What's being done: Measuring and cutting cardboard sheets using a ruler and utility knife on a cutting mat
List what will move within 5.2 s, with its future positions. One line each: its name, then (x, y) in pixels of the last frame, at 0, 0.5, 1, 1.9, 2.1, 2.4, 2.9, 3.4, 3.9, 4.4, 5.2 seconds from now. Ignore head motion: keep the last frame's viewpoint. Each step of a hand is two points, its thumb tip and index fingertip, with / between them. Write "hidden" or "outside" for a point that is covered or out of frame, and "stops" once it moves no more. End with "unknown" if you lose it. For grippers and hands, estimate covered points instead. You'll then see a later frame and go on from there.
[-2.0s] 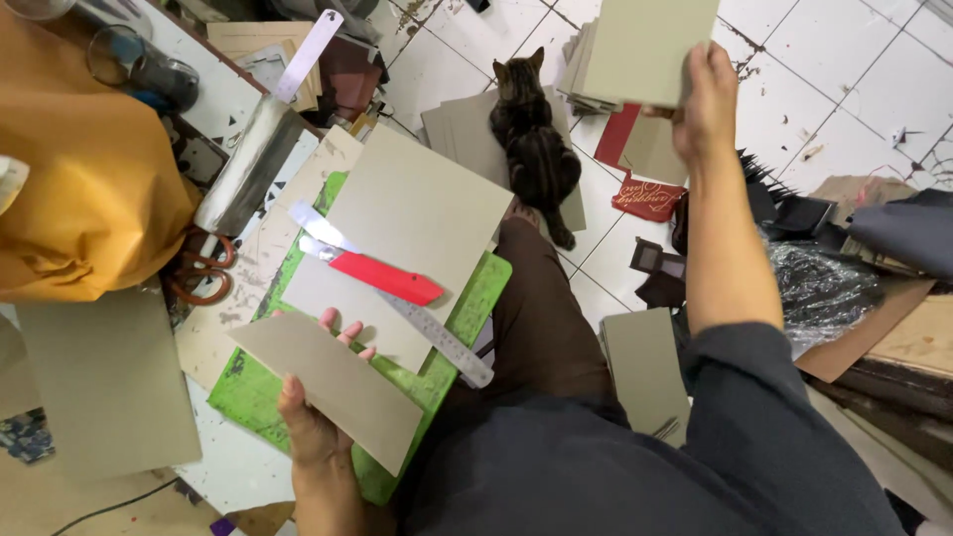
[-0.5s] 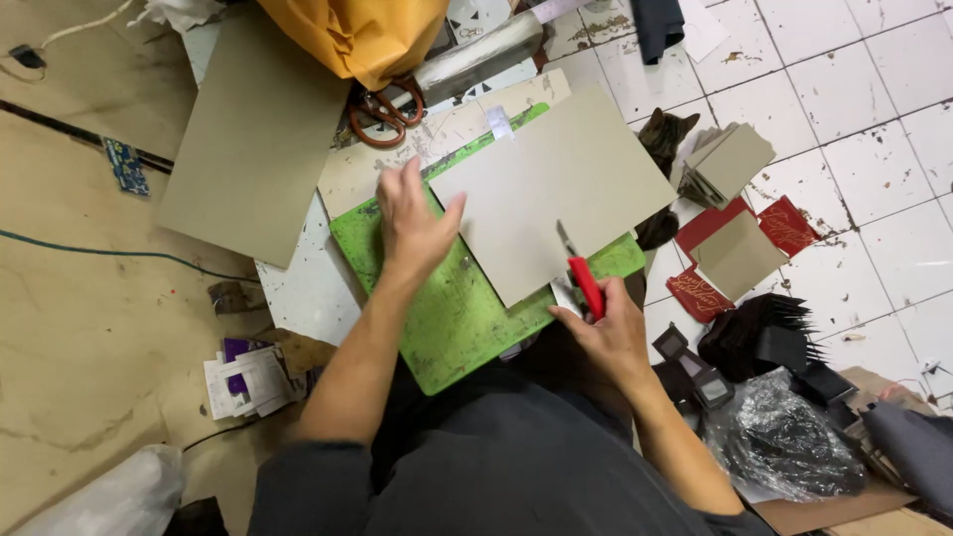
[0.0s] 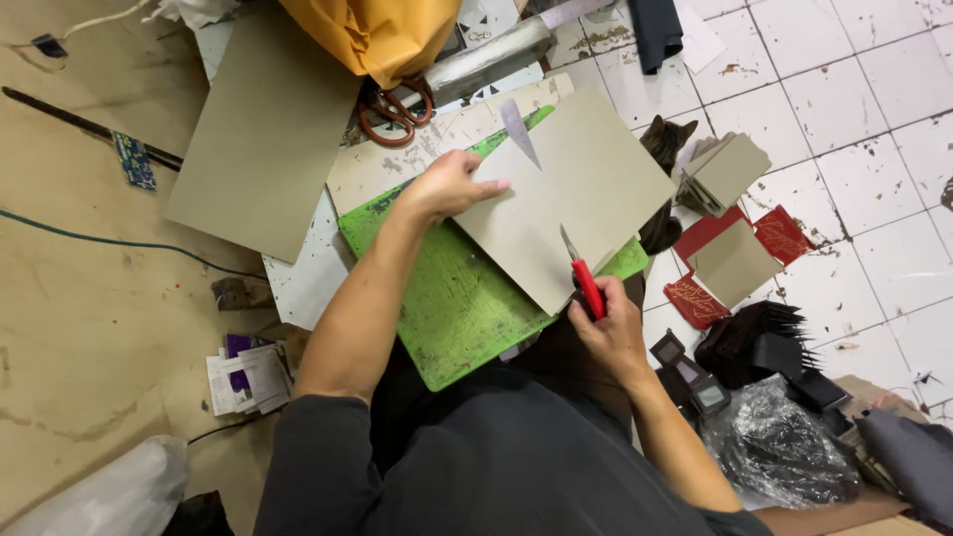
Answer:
red utility knife: (587, 284) (604, 264) (577, 217) (579, 224) (579, 224) (579, 224) (579, 224) (579, 224) (579, 224) (584, 196) (609, 290)
steel ruler: (520, 137) (520, 137) (520, 137) (520, 137) (520, 137) (520, 137) (520, 137) (520, 137) (520, 137) (520, 137) (554, 192)
stack of large grey cardboard sheets: (566, 197) (427, 206) (466, 176) (466, 219) (466, 222) (474, 230) (486, 253) (445, 236) (470, 241) stops
narrow grey cardboard piece: (514, 238) (409, 291) (444, 267) (456, 257) (456, 259) (457, 260) (464, 266) (409, 291) (422, 270) stops
left hand: (499, 189)/(482, 185) (351, 274)/(352, 270) (379, 268)/(376, 241) (385, 265)/(361, 243) (385, 265)/(367, 248) (381, 274)/(368, 259) (380, 283)/(374, 273) (358, 240)/(363, 234) (407, 198)/(411, 195) stops
right hand: (571, 307)/(589, 289) (599, 281)/(625, 278) (563, 233)/(588, 201) (539, 254)/(537, 224) (539, 255)/(540, 225) (538, 263)/(538, 237) (544, 272)/(538, 263) (470, 336)/(474, 348) (498, 328)/(494, 322) (584, 210)/(602, 193) (598, 297)/(613, 261)

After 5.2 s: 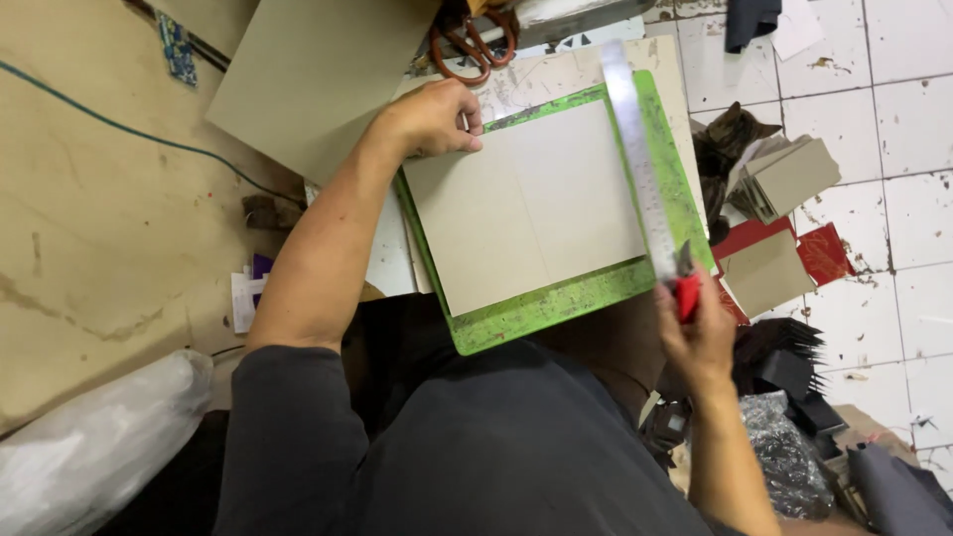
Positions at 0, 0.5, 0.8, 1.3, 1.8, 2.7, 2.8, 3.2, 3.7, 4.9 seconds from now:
red utility knife: (686, 293) (684, 255) (635, 173) (632, 172) (649, 234) (606, 285) (574, 290) (540, 284) (543, 276) (553, 286)
steel ruler: (642, 171) (596, 187) (596, 187) (596, 187) (596, 187) (579, 180) (540, 194) (516, 209) stops
left hand: (479, 149)/(474, 138) (400, 155)/(380, 132) (397, 214)/(385, 192) (404, 215)/(391, 197) (498, 220)/(478, 156) (507, 245)/(493, 157) (507, 246)/(490, 153) (511, 245)/(498, 146) stops
right hand: (658, 294)/(684, 258) (662, 257)/(682, 267) (626, 187)/(646, 196) (620, 194)/(636, 178) (636, 240)/(652, 220) (593, 304)/(607, 266) (565, 316)/(578, 269) (541, 323)/(549, 277) (538, 318)/(545, 264) (549, 331)/(557, 275)

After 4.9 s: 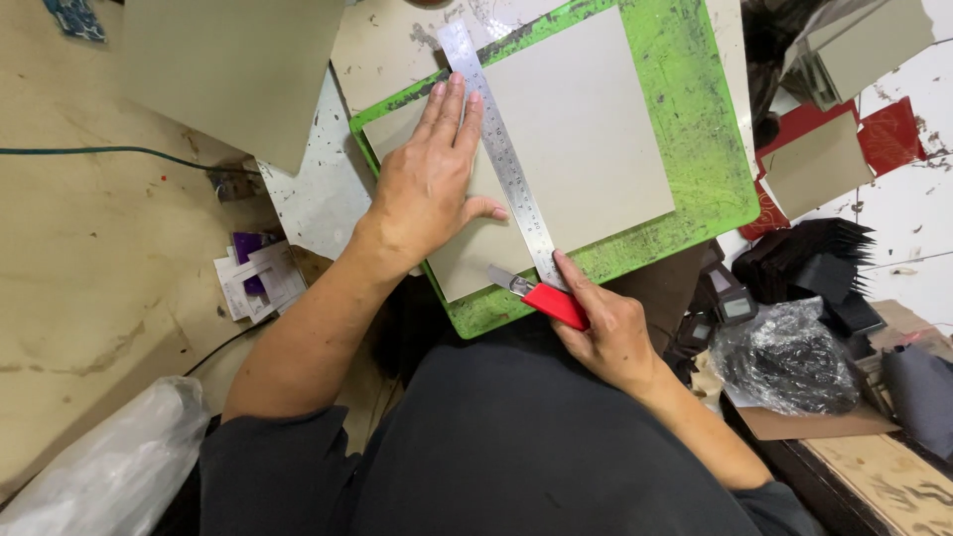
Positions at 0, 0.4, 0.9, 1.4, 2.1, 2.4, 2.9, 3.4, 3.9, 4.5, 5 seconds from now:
red utility knife: (552, 302) (546, 298) (549, 299) (550, 299) (633, 246) (555, 151) (506, 112) (587, 313) (516, 118) (574, 285) (533, 145)
steel ruler: (506, 164) (507, 163) (508, 161) (510, 161) (515, 180) (516, 183) (515, 184) (519, 188) (517, 183) (515, 175) (516, 183)
left hand: (510, 219)/(475, 95) (513, 219)/(478, 91) (505, 225)/(479, 99) (505, 223)/(479, 96) (532, 226)/(481, 112) (535, 240)/(483, 113) stops
right hand: (557, 317)/(563, 256) (562, 318)/(560, 259) (559, 319)/(552, 258) (561, 319)/(555, 260) (619, 270)/(623, 220) (563, 201)/(563, 146) (526, 172)/(514, 104) (613, 388)/(601, 318) (532, 174)/(530, 107) (601, 365)/(582, 282) (515, 240)/(549, 140)

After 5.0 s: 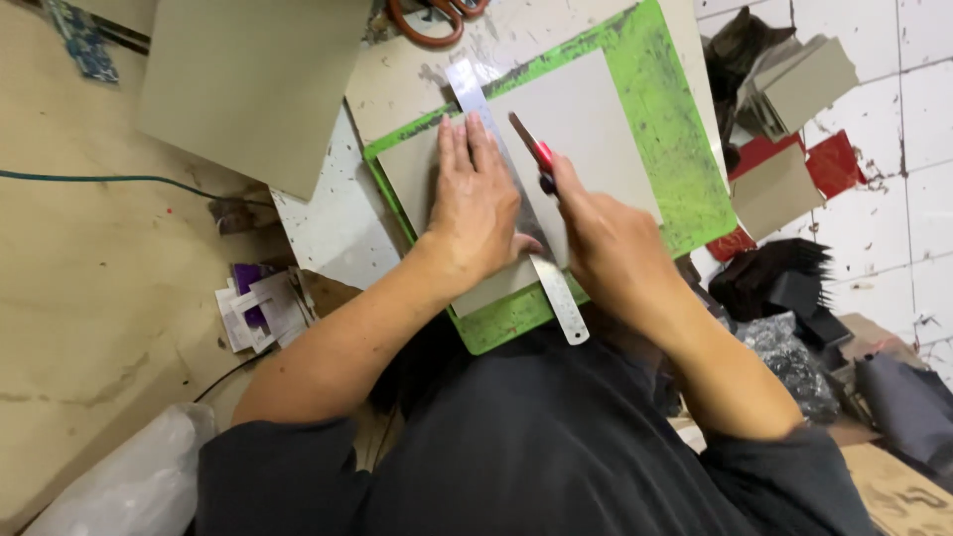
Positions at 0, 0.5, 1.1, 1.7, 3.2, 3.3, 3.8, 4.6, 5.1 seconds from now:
red utility knife: (543, 159) (533, 176) (598, 227) (530, 174) (530, 175) (561, 251) (564, 190) (587, 310) (529, 147)
right hand: (529, 246)/(558, 154) (544, 248)/(543, 167) (618, 299)/(615, 223) (534, 250)/(531, 165) (523, 247)/(537, 167) (603, 326)/(568, 242) (609, 262)/(576, 182) (626, 387)/(601, 312) (518, 246)/(547, 143)

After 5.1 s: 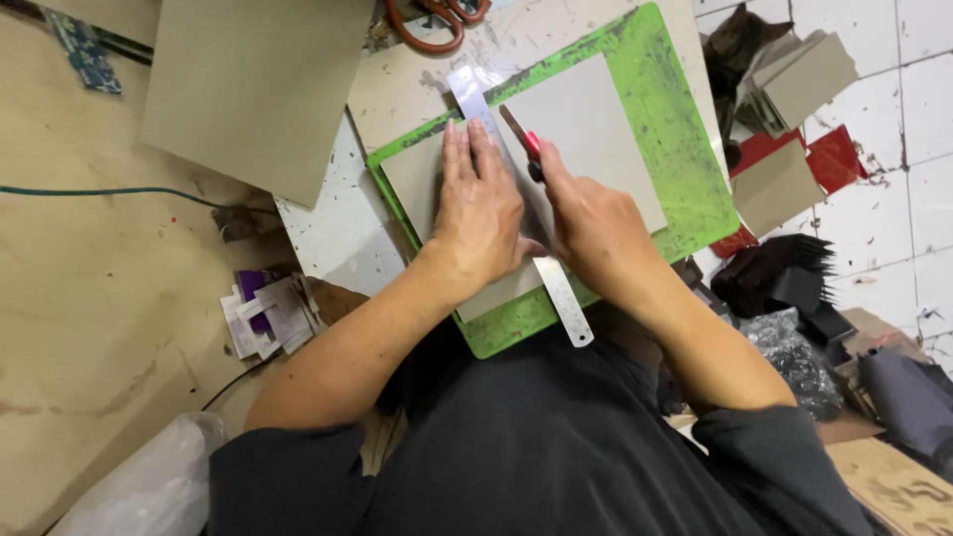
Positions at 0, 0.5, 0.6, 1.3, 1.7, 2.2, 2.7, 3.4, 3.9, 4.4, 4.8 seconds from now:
red utility knife: (532, 147) (554, 224) (593, 311) (514, 134) (570, 254) (562, 184) (524, 165) (605, 296) (537, 163) (512, 145) (599, 318)
right hand: (523, 247)/(550, 143) (601, 300)/(560, 216) (624, 378)/(597, 301) (548, 194)/(528, 126) (610, 330)/(575, 249) (610, 255)/(572, 174) (528, 246)/(530, 156) (624, 343)/(614, 270) (567, 222)/(545, 156) (546, 209)/(524, 141) (638, 394)/(610, 319)

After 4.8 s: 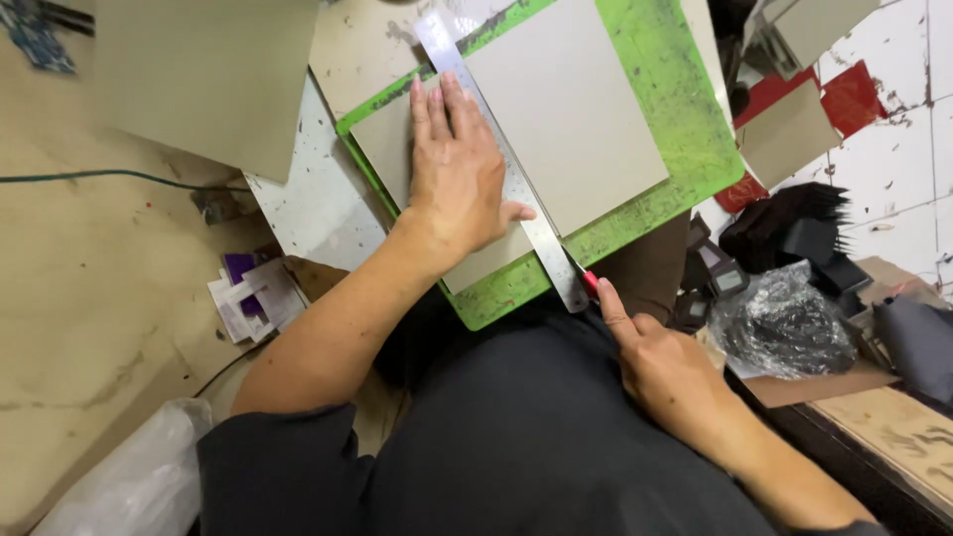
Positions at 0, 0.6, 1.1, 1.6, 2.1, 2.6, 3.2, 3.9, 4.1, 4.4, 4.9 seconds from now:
red utility knife: (591, 281) (480, 81) (590, 281) (492, 84) (569, 237) (523, 126) (549, 208) (713, 206) (722, 203) (730, 161) (702, 150)
steel ruler: (508, 164) (504, 167) (508, 166) (508, 173) (510, 165) (508, 175) (507, 173) (695, 110) (690, 105) (688, 93) (686, 69)
narrow grey cardboard piece: (442, 182) (442, 182) (442, 182) (442, 182) (442, 182) (442, 182) (442, 182) (467, 191) (450, 200) (512, 177) (570, 133)
left hand: (536, 215)/(472, 95) (530, 220)/(471, 101) (536, 216)/(472, 99) (530, 217)/(474, 99) (536, 216)/(474, 98) (532, 228)/(472, 108) (531, 224)/(471, 109) (472, 150)/(421, 99) (424, 127)/(395, 120) (502, 95)/(468, 81) (589, 100)/(544, 11)
right hand: (634, 357)/(603, 282) (523, 142)/(491, 81) (627, 355)/(602, 279) (538, 153)/(505, 76) (609, 314)/(573, 231) (556, 189)/(533, 122) (573, 274)/(558, 207) (679, 228)/(726, 175) (683, 225)/(729, 174) (705, 177)/(737, 140) (690, 176)/(722, 135)

